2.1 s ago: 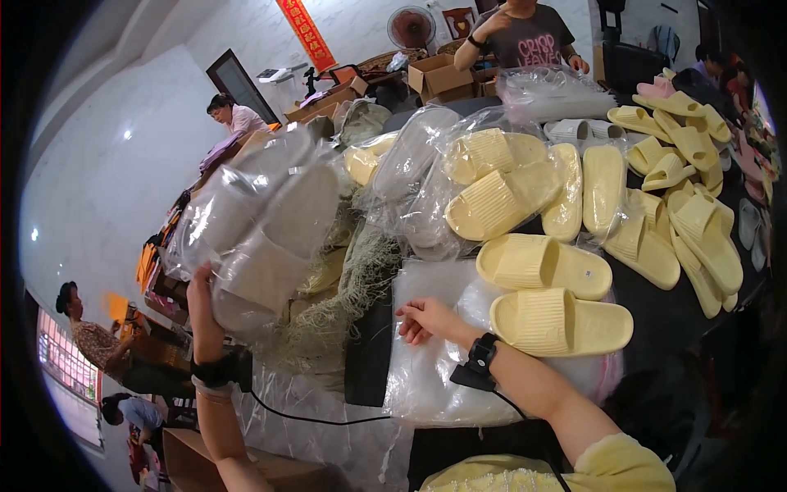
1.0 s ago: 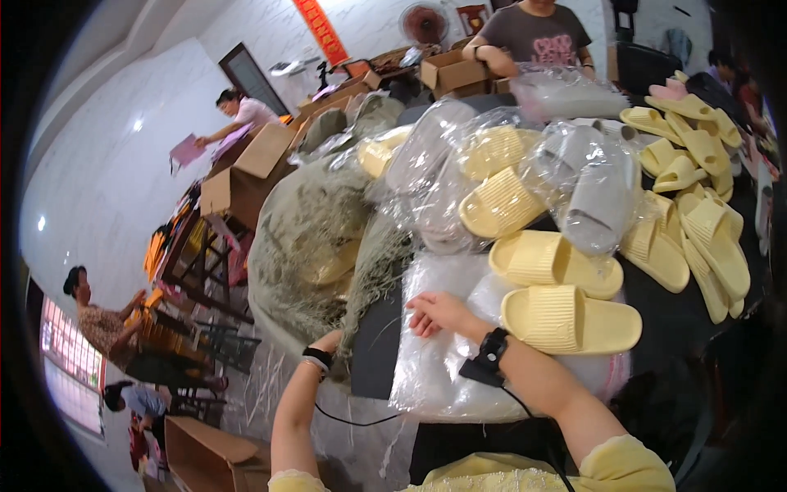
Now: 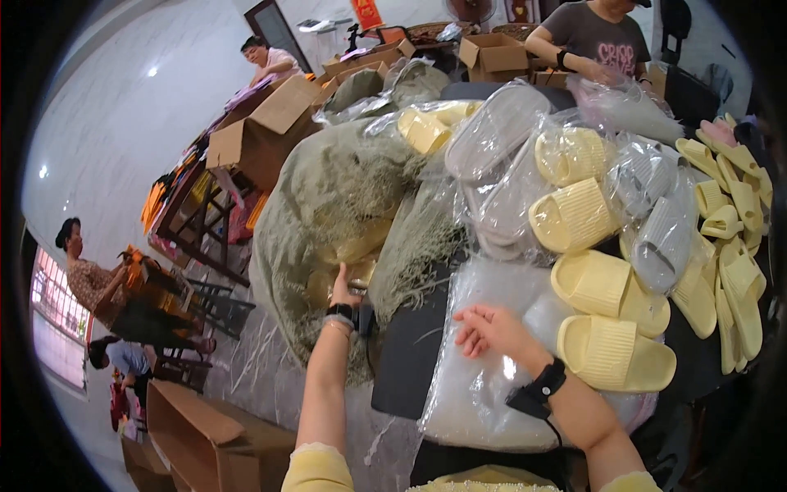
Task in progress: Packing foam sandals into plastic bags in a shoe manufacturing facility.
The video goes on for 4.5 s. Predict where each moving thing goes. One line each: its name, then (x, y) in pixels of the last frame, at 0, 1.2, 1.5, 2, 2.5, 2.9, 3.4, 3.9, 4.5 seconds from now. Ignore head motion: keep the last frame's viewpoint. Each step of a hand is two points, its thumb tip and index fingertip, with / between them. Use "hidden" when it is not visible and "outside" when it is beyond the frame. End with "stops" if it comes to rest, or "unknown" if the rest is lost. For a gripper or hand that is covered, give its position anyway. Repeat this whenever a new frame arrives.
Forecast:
bagged yellow sandals: (342, 277) (351, 276) (336, 287) (314, 280) (518, 36) (698, 82) (677, 174) (667, 171) (667, 171)
bagged yellow sandals: hidden hidden hidden (329, 362) (405, 266) (616, 173) (561, 151) (593, 232) (531, 93)
left hand: (348, 270)/(346, 264) (333, 277)/(342, 273) (308, 299)/(318, 297) (254, 294)/(268, 297) (368, 26)/(393, 32) (679, 68)/(670, 65) (645, 175)/(632, 189) (598, 339)/(633, 302) (456, 67)/(459, 53)
right hand: (465, 314)/(453, 321) (468, 312)/(457, 317) (466, 310)/(456, 315) (460, 309)/(449, 315) (449, 304)/(439, 312) (446, 306)/(436, 315) (444, 306)/(436, 317) (449, 326)/(436, 331) (449, 307)/(439, 314)

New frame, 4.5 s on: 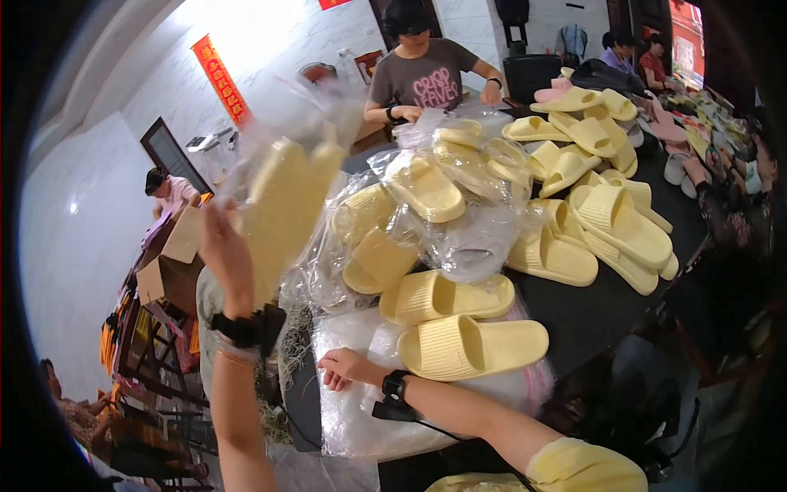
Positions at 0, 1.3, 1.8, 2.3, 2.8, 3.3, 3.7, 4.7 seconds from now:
green woven sack: (271, 351) (271, 351) (271, 351) (271, 351) (271, 351) (246, 335) (235, 329) (209, 372)
bagged yellow sandals: (285, 197) (332, 207) stops
left hand: (221, 216)/(221, 205) (338, 410)/(314, 385) (340, 410)/(320, 395) unknown
right hand: (319, 364)/(317, 372) (319, 366)/(318, 373) (326, 359)/(327, 369) (335, 359)/(334, 365) (335, 357)/(334, 365) (338, 363)/(337, 371) (345, 357)/(344, 365) (337, 363)/(335, 371)

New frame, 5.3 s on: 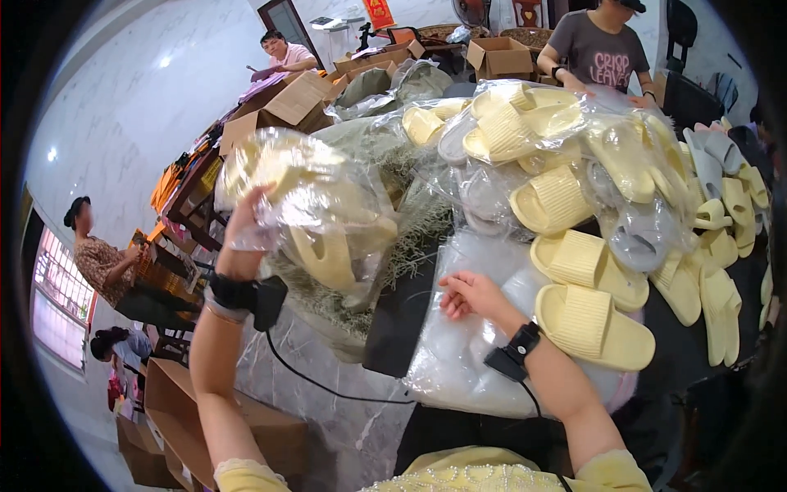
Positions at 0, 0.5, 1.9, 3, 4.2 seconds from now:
bagged yellow sandals: (280, 172) outside (554, 98) stops
clear plastic bag: (332, 240) (502, 29) (524, 360) (523, 364) (546, 344)
pair of yellow foam sandals: (593, 299) (593, 299) (593, 299) (592, 311) (673, 277)
yellow foam sandal: (326, 252) (431, 247) (459, 248) stops
yellow foam sandal: (359, 221) (557, 220) (524, 232) (524, 232) (537, 231)
left hand: (265, 187)/(279, 186) outside (441, 353)/(443, 349) (452, 335)/(437, 340) (461, 335)/(446, 342)
right hand: (451, 279)/(441, 286) (451, 270)/(439, 280) (486, 248)/(462, 256) (608, 307)/(600, 299) (560, 214)/(562, 224)

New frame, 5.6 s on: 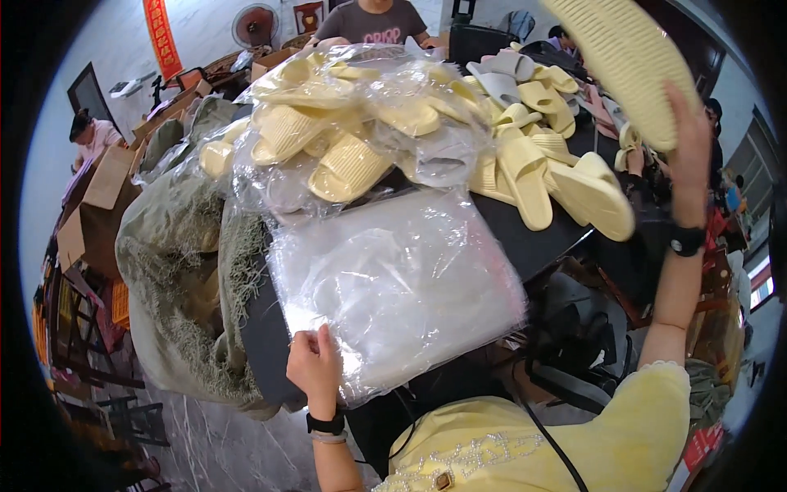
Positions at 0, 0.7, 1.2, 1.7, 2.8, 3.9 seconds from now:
yellow foam sandal: (621, 61) (516, 165) stops
yellow foam sandal: (593, 194) (535, 214) stops
left hand: (322, 330)/(316, 346) (319, 331)/(312, 347) (302, 330)/(308, 346) (276, 321)/(274, 320) (366, 349)/(321, 321) (391, 351)/(328, 321)
right hand: (656, 99)/(661, 77) (538, 197)/(555, 177) (466, 238)/(459, 222) (483, 232)/(480, 233) (489, 250)/(477, 239) (547, 203)/(537, 178)

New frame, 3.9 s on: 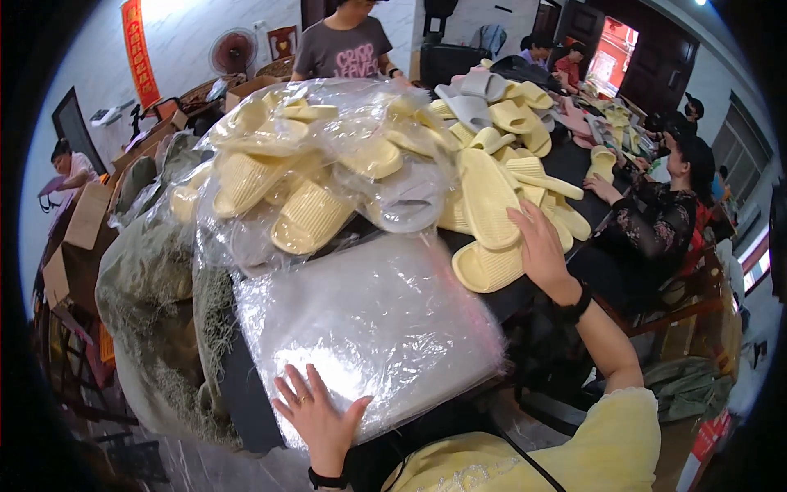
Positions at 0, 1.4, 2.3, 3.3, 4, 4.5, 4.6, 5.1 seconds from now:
yellow foam sandal: (489, 199) (370, 263) (354, 265) (455, 244) (419, 276) (432, 268) stops
yellow foam sandal: (494, 263) (494, 263) (368, 339) (453, 307) (416, 345) (428, 339) stops
left hand: (369, 399)/(305, 371) (372, 392)/(317, 362) (372, 394)/(322, 367) (378, 395)/(319, 370) (363, 396)/(312, 371) (263, 399)/(252, 380) (251, 380)/(238, 361) (177, 453)/(175, 446)
right hand: (525, 238)/(513, 213) (392, 237)/(376, 217) (356, 313)/(354, 299) (441, 284)/(438, 273) (418, 322)/(413, 308) (434, 312)/(426, 287) stops

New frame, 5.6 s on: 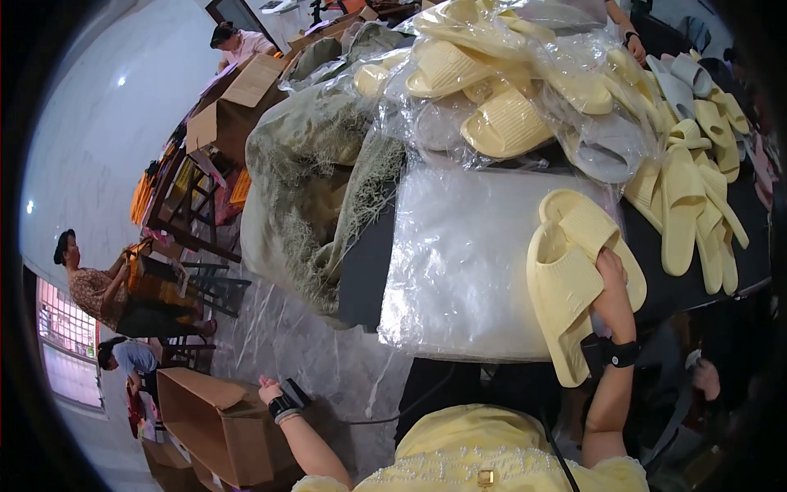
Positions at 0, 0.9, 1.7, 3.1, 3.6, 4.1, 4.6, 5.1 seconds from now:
yellow foam sandal: (590, 240) (521, 278) (629, 294) (736, 180) (736, 180) (736, 180) (736, 180) hidden
yellow foam sandal: (562, 299) (491, 344) (590, 337) (702, 174) stops
left hand: (272, 379)/(259, 372) (439, 302)/(424, 263) (443, 289)/(421, 258) (428, 289)/(409, 257) (439, 295)/(419, 257) (425, 290)/(405, 260) (435, 290)/(420, 258) (431, 281)/(407, 250)
right hand: (581, 277)/(588, 251) (512, 312)/(505, 298) (626, 322)/(631, 310) (664, 387)/(666, 394) (664, 396)/(670, 396) (672, 361)/(677, 354) (674, 341)/(676, 336) (651, 314)/(641, 320)

